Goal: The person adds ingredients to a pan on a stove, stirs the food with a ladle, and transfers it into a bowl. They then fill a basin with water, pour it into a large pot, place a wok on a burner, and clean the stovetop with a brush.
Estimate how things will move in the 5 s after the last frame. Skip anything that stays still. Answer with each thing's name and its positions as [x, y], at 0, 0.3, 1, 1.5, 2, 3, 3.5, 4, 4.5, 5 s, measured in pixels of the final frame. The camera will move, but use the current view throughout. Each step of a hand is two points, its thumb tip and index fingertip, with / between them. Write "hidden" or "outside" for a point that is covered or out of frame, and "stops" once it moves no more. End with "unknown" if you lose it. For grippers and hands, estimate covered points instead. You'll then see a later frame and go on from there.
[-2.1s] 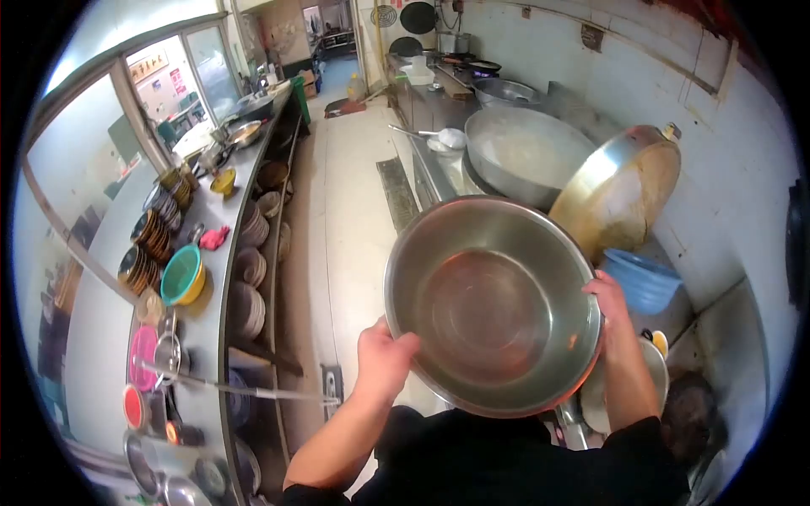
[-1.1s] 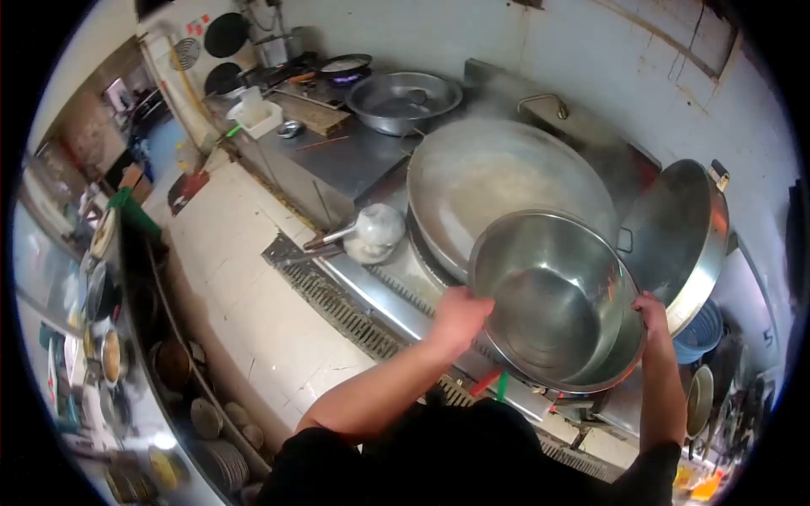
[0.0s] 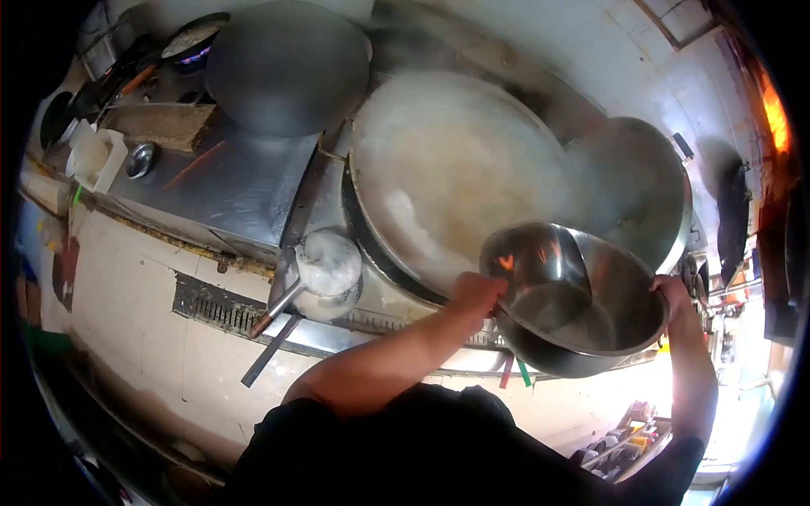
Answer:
stainless steel basin: [573, 301] [578, 295] [584, 309] [550, 343] [470, 426] [356, 352] [344, 354] [343, 346] [333, 344] [324, 336]
left hand: [506, 284]/[505, 292] [504, 283]/[502, 290] [508, 306]/[504, 308] [483, 332]/[480, 332] [380, 404]/[384, 396] [262, 324]/[264, 316] [272, 331]/[272, 315] [264, 325]/[268, 316] stops
right hand: [656, 285]/[648, 286] [664, 270]/[657, 271] [675, 282]/[666, 282] [617, 376]/[613, 363] [557, 450]/[554, 437] [427, 415]/[425, 411] [413, 405]/[409, 406] [410, 394]/[408, 394] [397, 390]/[396, 391] [385, 370]/[393, 380]

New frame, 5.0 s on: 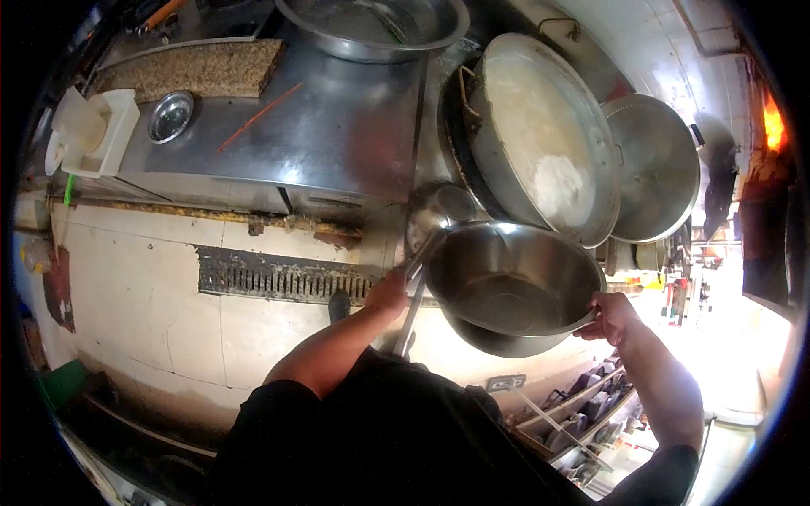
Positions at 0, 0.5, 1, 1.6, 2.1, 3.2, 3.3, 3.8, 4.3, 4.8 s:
stainless steel basin: [514, 286] [518, 296] [529, 308] [524, 304] [525, 301] [527, 311] [527, 313] [523, 323] [539, 343] [576, 366]
steel ladle with wooden grip: [442, 216] [440, 218] [445, 203] [444, 239] [442, 239] [424, 161] [378, 129] [301, 96] [301, 95] [322, 102]
left hand: [402, 286]/[400, 276] [412, 286]/[403, 271] [416, 275]/[404, 270] [407, 306]/[402, 308] [406, 309]/[408, 314] [391, 273]/[393, 263] [364, 240]/[369, 234] [293, 178]/[293, 184] [291, 198]/[260, 186] [545, 337]/[539, 331]
right hand: [593, 299]/[586, 307] [595, 310]/[590, 320] [599, 328]/[593, 334] [598, 315]/[593, 327] [599, 312]/[595, 322] [579, 358]/[570, 356] [578, 361]/[570, 358] [566, 378]/[560, 374] [565, 398]/[562, 401] [586, 416]/[584, 418]

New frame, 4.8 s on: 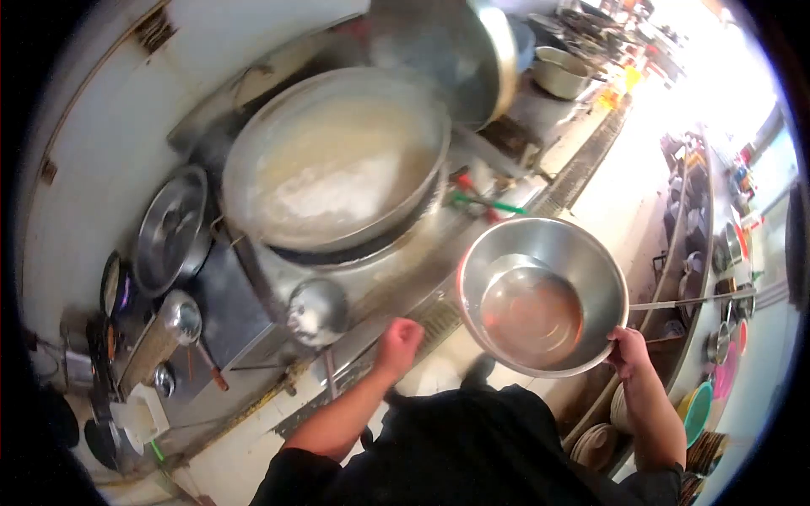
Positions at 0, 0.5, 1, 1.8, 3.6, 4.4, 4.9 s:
stainless steel basin: [542, 296] [624, 235] [627, 170] [655, 106] [542, 17] stops
left hand: [420, 330]/[415, 327] [592, 249]/[590, 248] [603, 170]/[601, 171] [601, 143]/[595, 148] [626, 90]/[627, 92] outside outside
right hand: [613, 333]/[614, 337] [670, 273]/[666, 272] [668, 197]/[664, 198] [682, 120]/[681, 121] [567, 20]/[567, 23] [651, 86]/[651, 88] [637, 76]/[635, 77]

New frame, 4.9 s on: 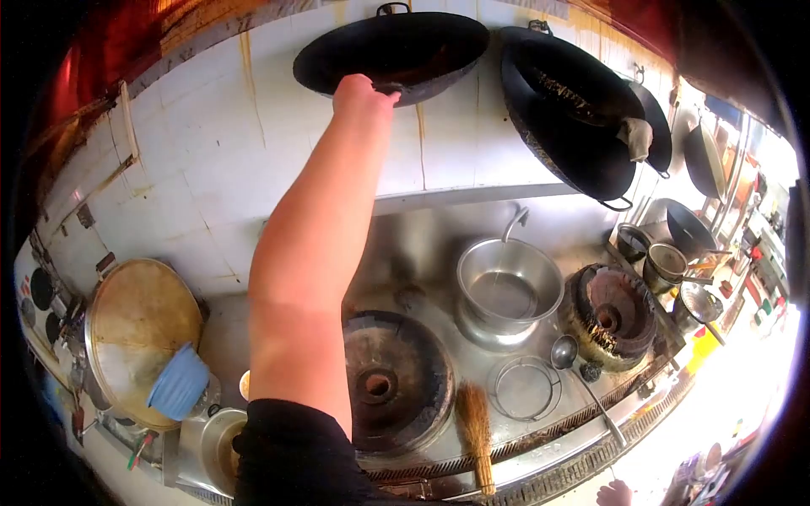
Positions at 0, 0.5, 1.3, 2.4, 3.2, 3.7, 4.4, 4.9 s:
black wok: [391, 56] [363, 27] [362, 369] [360, 378] stops
left hand: [363, 79]/[366, 74] [347, 44]/[345, 39] [339, 421]/[341, 420] [377, 501]/[382, 502] outside outside [400, 496]/[407, 499] [391, 495]/[400, 495]
right hand: [612, 489]/[612, 482] outside [595, 502]/[589, 504] outside outside [522, 474]/[519, 468] [490, 489]/[488, 481] [487, 487]/[488, 478]

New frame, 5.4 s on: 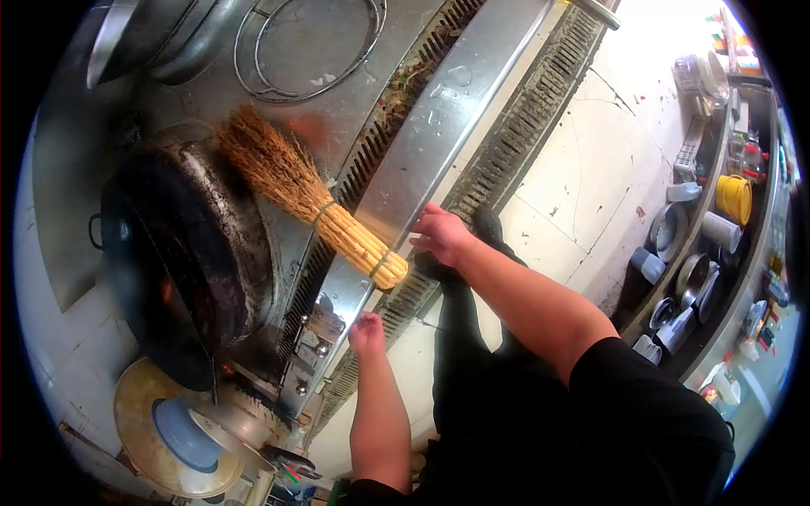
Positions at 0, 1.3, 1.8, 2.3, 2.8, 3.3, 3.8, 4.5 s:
left hand: [347, 318]/[353, 312] [350, 323]/[354, 322] [348, 324]/[353, 323] [377, 330]/[378, 335] [312, 369]/[288, 357] [361, 363]/[360, 363] [352, 319]/[355, 318] [355, 317]/[359, 313]

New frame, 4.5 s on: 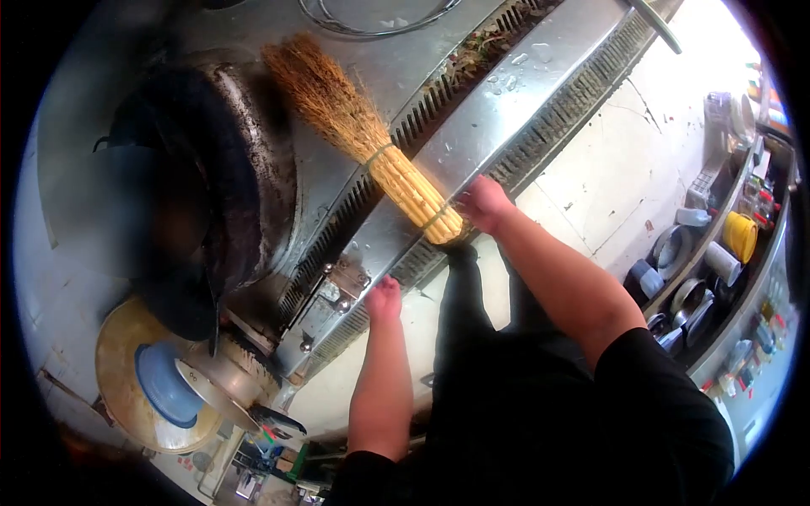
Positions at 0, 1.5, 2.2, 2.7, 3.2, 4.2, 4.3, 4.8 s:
metal pot with black handle: [225, 382] [225, 382] [225, 382] [225, 382] [225, 382] [231, 405] [230, 396] [257, 437]
left hand: [369, 276]/[373, 272] [373, 267]/[379, 266] [371, 267]/[380, 264] [364, 287]/[368, 287] [377, 262]/[386, 259] [272, 439]/[278, 433] [267, 426]/[274, 426] [299, 460]/[303, 463]
right hand: [460, 182]/[451, 168] [459, 185]/[450, 167] [460, 188]/[454, 168] [460, 187]/[454, 168] [501, 140]/[495, 130] [503, 236]/[500, 231] [487, 244]/[483, 236] [411, 348]/[402, 340]

